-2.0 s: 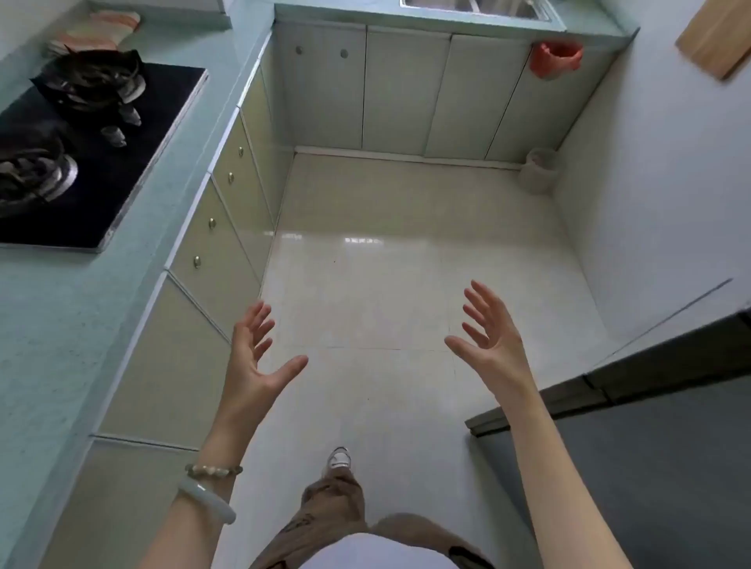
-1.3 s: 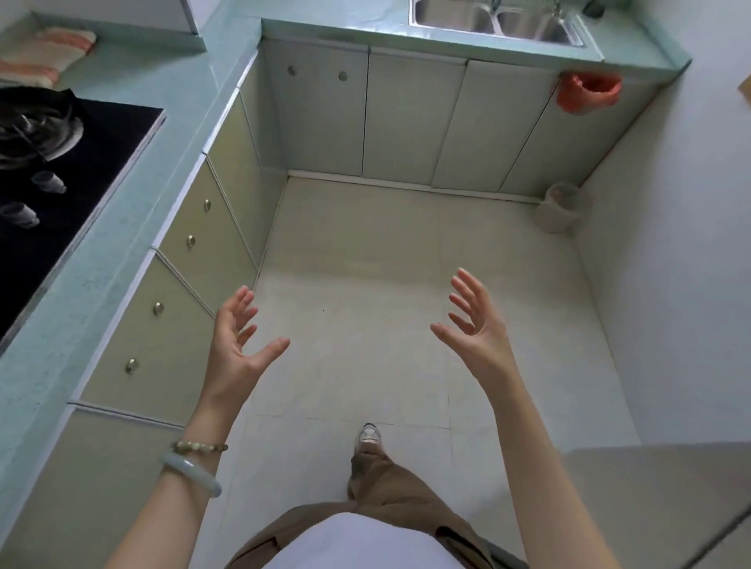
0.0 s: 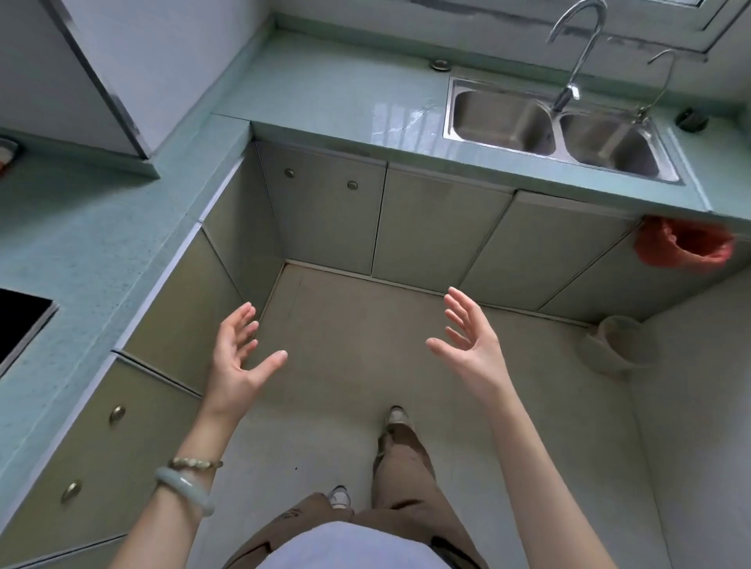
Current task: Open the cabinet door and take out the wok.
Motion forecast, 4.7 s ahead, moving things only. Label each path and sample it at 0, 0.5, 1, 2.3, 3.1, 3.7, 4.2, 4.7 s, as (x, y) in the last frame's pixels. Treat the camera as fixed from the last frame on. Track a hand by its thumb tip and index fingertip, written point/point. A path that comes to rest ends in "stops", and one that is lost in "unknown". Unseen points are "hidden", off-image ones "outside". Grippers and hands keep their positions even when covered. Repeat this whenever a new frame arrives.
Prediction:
left hand: (288, 356)/(258, 305) (315, 242)/(272, 221) (280, 226)/(229, 223) (243, 217)/(196, 224) (314, 226)/(270, 238) (285, 250)/(249, 261) (259, 310)/(231, 317) (242, 286)/(216, 288)
right hand: (427, 343)/(446, 290) (420, 212)/(417, 172) (343, 173)/(320, 143) (263, 157)/(231, 142) (321, 168)/(288, 145) (302, 206)/(274, 187) (279, 263)/(259, 246) (262, 256)/(242, 235)

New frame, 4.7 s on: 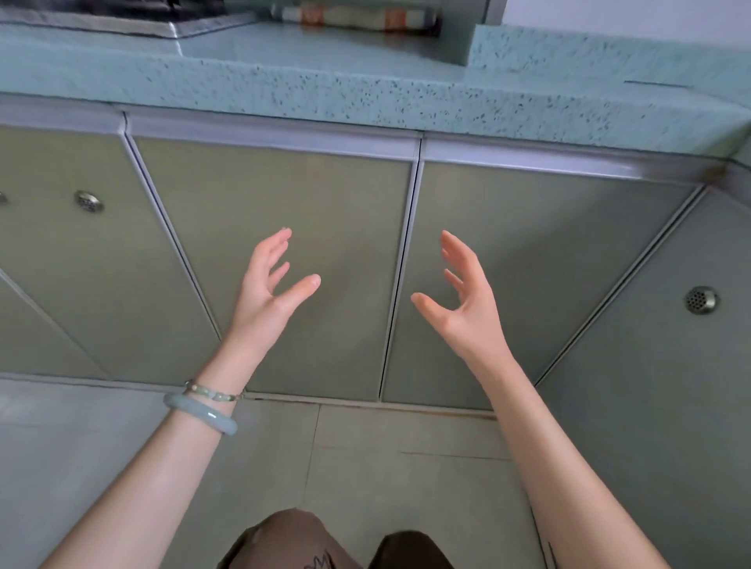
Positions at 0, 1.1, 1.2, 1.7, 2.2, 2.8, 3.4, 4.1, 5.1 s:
olive cabinet door, left-hinged: (299, 258) (293, 312) (284, 331) (193, 353) (136, 356) (116, 359) (106, 340) stops
olive cabinet door, right-hinged: (510, 270) (510, 270) (510, 270) (510, 270) (510, 270) (510, 270) (505, 302) (532, 325) (667, 394)
left hand: (316, 278)/(296, 234) (355, 170)/(378, 184) (327, 185)/(359, 206) outside/(14, 316) outside (154, 302)/(101, 236) (415, 286)/(385, 242) (459, 366)/(445, 366) outside
right hand: (416, 298)/(439, 236) (446, 199)/(430, 130) (410, 209)/(379, 140) (195, 273)/(50, 216) outside (228, 282)/(159, 230) (408, 232)/(406, 216) (458, 354)/(469, 339) outside

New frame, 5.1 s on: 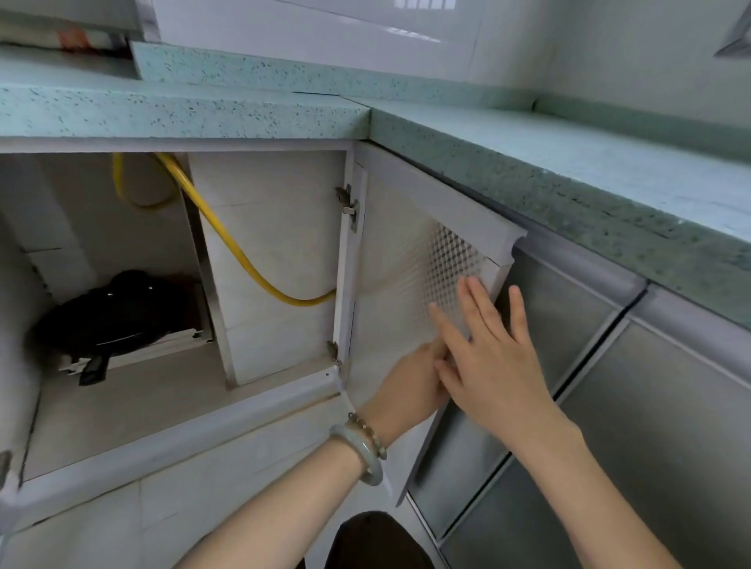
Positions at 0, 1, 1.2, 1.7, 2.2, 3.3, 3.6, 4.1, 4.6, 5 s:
olive cabinet door, right-hinged: (411, 311) (395, 311) stops
black wok with long handle: (111, 319) (111, 319) (111, 319) (111, 319) (111, 319) (97, 296) (64, 285) outside hidden hidden
left hand: (453, 367)/(455, 351) (199, 390)/(174, 359) (92, 411)/(56, 387) outside/(2, 391) (65, 358)/(73, 364) (128, 361)/(133, 364) (133, 367)/(124, 382) (126, 408)/(133, 398) (14, 426)/(20, 368) unknown
right hand: (445, 358)/(442, 306) (257, 376)/(247, 323) (186, 392)/(185, 335) (133, 362)/(144, 338) (102, 360)/(117, 357) (100, 372)/(111, 377) (105, 387)/(115, 390) (73, 446)/(94, 439) unknown

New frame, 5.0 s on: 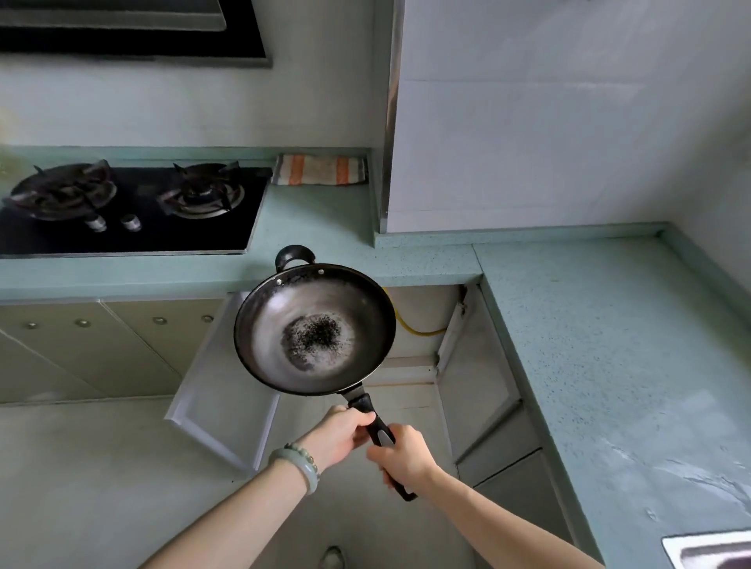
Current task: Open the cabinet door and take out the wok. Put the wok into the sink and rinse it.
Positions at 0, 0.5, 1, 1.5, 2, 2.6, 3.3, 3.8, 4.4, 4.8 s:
black wok with long handle: (315, 330) (401, 303) (544, 329) (616, 343) (615, 338) (619, 335) (603, 329) (594, 334) (600, 333) (667, 374)
left hand: (373, 422)/(374, 415) (426, 411)/(421, 401) (527, 439)/(532, 440) (596, 448)/(603, 452) (597, 443)/(602, 446) (594, 370)/(590, 381) (620, 269)/(618, 272) (629, 280)/(609, 279) (613, 274)/(604, 277) (677, 293)/(665, 298)
right hand: (376, 456)/(383, 454) (420, 445)/(425, 444) (507, 455)/(512, 468) (582, 466)/(587, 472) (584, 454)/(589, 462) (643, 434)/(659, 437) (647, 391)/(674, 403) (587, 402)/(640, 438) (612, 444)/(621, 436) (692, 536)/(701, 528)

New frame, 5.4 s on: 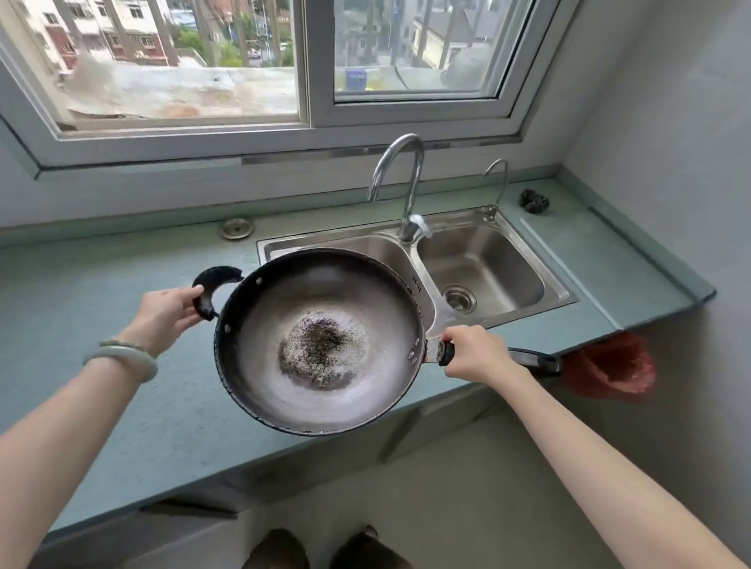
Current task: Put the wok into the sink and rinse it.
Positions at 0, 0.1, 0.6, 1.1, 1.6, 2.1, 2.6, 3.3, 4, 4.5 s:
black wok with long handle: (319, 341) (335, 335) (355, 294) (353, 284) (351, 289) (352, 294) (353, 294) (353, 296) (352, 296) (353, 289)
left hand: (203, 291)/(202, 295) (220, 285)/(220, 287) (267, 247)/(266, 246) (280, 249)/(272, 251) (280, 256)/(276, 258) (284, 259)/(281, 258) (284, 261)/(280, 251) (284, 263)/(280, 251) (283, 266)/(278, 252) (284, 264)/(273, 255)
right hand: (456, 363)/(444, 348) (469, 359)/(455, 344) (465, 326)/(454, 311) (429, 318)/(435, 302) (424, 325)/(429, 309) (421, 244)/(424, 256) (425, 229)/(419, 235) (424, 228)/(422, 232) (428, 224)/(421, 236) (419, 290)/(422, 294)

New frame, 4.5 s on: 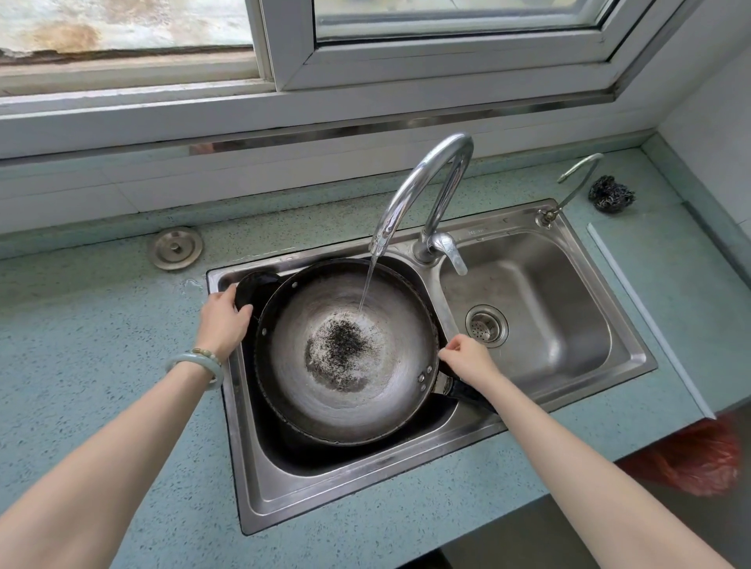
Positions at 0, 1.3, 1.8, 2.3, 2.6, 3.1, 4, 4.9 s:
black wok with long handle: (346, 351) (341, 335) (340, 342) (340, 346) (340, 328) (339, 346) stops
left hand: (248, 306)/(233, 286) (212, 294)/(215, 305) (228, 255)/(219, 255) (215, 301)/(210, 313) (203, 295)/(204, 298) (223, 253)/(217, 260) (198, 279)/(195, 278) (189, 291)/(193, 296)
right hand: (440, 355)/(443, 358) (466, 358)/(470, 334) (450, 393)/(450, 370) (469, 357)/(467, 338) (469, 349)/(468, 327) (453, 392)/(448, 370) (475, 377)/(468, 349) (489, 364)/(478, 339)

